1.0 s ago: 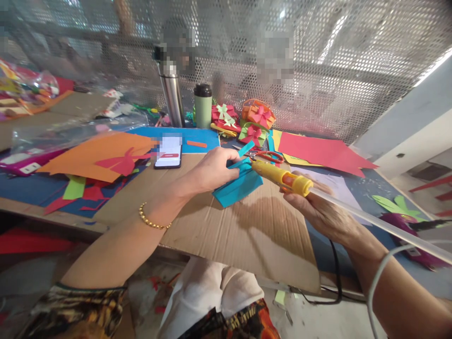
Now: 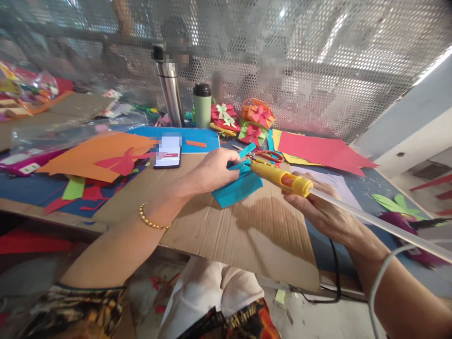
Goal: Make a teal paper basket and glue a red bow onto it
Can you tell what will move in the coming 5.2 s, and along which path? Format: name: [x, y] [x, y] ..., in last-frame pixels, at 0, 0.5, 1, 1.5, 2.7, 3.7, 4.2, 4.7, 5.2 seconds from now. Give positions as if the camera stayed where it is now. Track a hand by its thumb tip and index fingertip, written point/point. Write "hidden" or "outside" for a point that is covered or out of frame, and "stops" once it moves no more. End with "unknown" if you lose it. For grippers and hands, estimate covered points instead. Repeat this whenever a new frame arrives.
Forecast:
teal paper basket: [238, 186] [237, 184] [241, 183] [247, 194] [253, 208] [248, 203] stops
yellow hot glue gun: [283, 179] [285, 181] [294, 190] [300, 196] stops
left hand: [236, 172]/[236, 175] [234, 170]/[234, 173] [239, 171]/[239, 170] [249, 185]/[249, 183] [256, 196]/[259, 199] [252, 190]/[254, 193] [252, 192]/[249, 195] [251, 193]/[250, 197] [250, 193]/[253, 197]

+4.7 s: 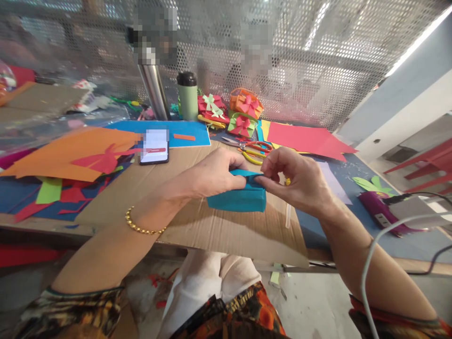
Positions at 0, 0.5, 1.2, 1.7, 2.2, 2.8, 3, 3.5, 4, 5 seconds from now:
teal paper basket: [239, 194] [239, 194] [238, 194] [238, 192] [240, 191] [239, 194] [238, 195] [238, 194] [238, 196] [244, 152]
left hand: [242, 182]/[241, 186] [241, 183]/[244, 186] [245, 184]/[246, 189] [241, 182]/[242, 187] [242, 180]/[238, 184] [247, 183]/[242, 189] [246, 182]/[242, 189] [243, 181]/[243, 187] [240, 181]/[241, 185] [249, 153]/[242, 146]
right hand: [252, 178]/[266, 175] [252, 177]/[263, 184] [250, 179]/[259, 184] [256, 180]/[257, 183] [254, 181]/[257, 177] [255, 180]/[263, 185] [254, 180]/[262, 187] [252, 181]/[258, 185] [252, 182]/[259, 188] [266, 156]/[264, 157]

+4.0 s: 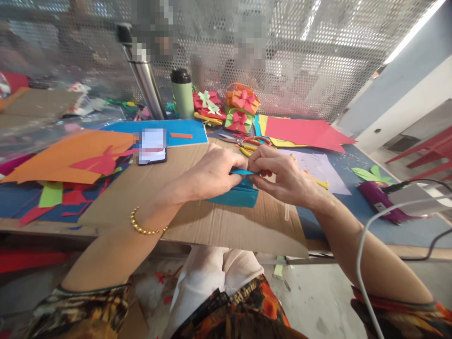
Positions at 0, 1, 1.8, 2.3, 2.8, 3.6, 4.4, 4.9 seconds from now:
teal paper basket: [237, 191] [240, 148] [252, 170] [250, 167] [248, 166] [247, 163] [249, 164] [252, 168]
left hand: [238, 177]/[239, 181] [245, 148]/[239, 142] [262, 167]/[251, 166] [260, 166]/[252, 163] [255, 163]/[246, 156] [247, 164]/[249, 140] [236, 164]/[243, 154] [240, 169]/[245, 160]
right hand: [249, 177]/[256, 183] [263, 150]/[261, 152] [255, 159]/[257, 162] [257, 162]/[259, 162] [253, 166]/[250, 158] [260, 161]/[252, 152] [260, 161]/[254, 157] [263, 158]/[267, 165]

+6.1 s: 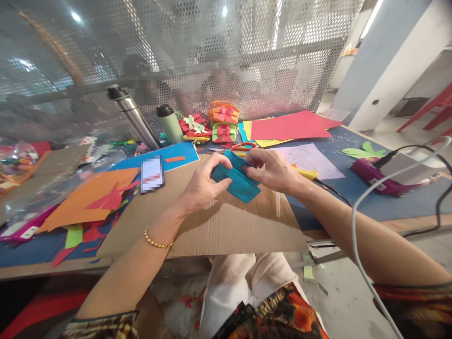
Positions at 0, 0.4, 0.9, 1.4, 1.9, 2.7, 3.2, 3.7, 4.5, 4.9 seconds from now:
teal paper basket: [236, 177] [236, 171] [234, 174] [234, 176] [236, 179] [234, 184] [226, 175] [229, 161] [229, 167] [230, 171]
left hand: [228, 180]/[228, 170] [225, 175]/[224, 165] [226, 177]/[226, 167] [226, 179]/[227, 167] [229, 181]/[229, 168] [229, 175]/[225, 159] [220, 154]/[216, 154] [219, 152]/[212, 150] [224, 158]/[221, 159] [227, 160]/[223, 163]
right hand: [246, 169]/[251, 170] [246, 145]/[251, 163] [239, 167]/[244, 172] [239, 171]/[246, 172] [243, 172]/[248, 170] [234, 179]/[236, 180] [241, 163]/[236, 150] [232, 163]/[231, 161] [236, 155]/[236, 164] [233, 163]/[232, 165]

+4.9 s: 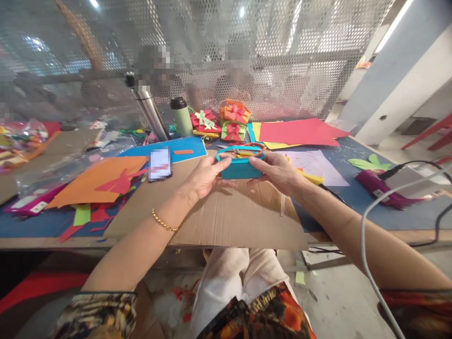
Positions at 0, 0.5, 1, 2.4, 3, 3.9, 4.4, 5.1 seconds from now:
teal paper basket: [240, 167] [236, 152] [232, 159] [233, 171] [239, 151] [232, 151] [234, 155] [243, 150]
left hand: [238, 156]/[233, 159] [222, 143]/[223, 145] [222, 149]/[227, 151] [235, 157]/[228, 165] [231, 162]/[238, 144] [235, 161]/[235, 142] [224, 158]/[236, 146] [223, 155]/[218, 149]
right hand: [245, 159]/[241, 161] [261, 152]/[245, 156] [247, 183]/[237, 172] unknown

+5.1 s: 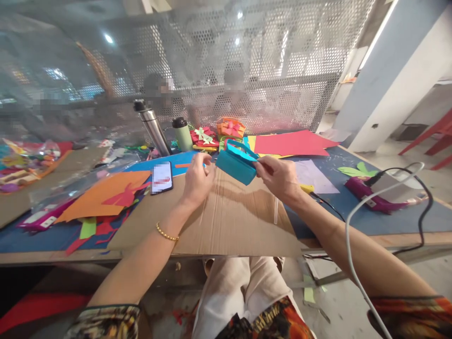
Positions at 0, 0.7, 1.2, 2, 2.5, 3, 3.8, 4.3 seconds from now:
left hand: [219, 168]/[215, 162] [248, 186]/[240, 178] [239, 181]/[238, 182] [241, 174]/[234, 178] [242, 182]/[238, 187] [245, 182]/[240, 189] [244, 178]/[235, 188] [238, 179]/[236, 183]
right hand: [253, 162]/[254, 171] [252, 164]/[254, 173] [248, 166]/[251, 175] [241, 170]/[244, 176] [246, 173]/[250, 185] [244, 174]/[248, 185] stops

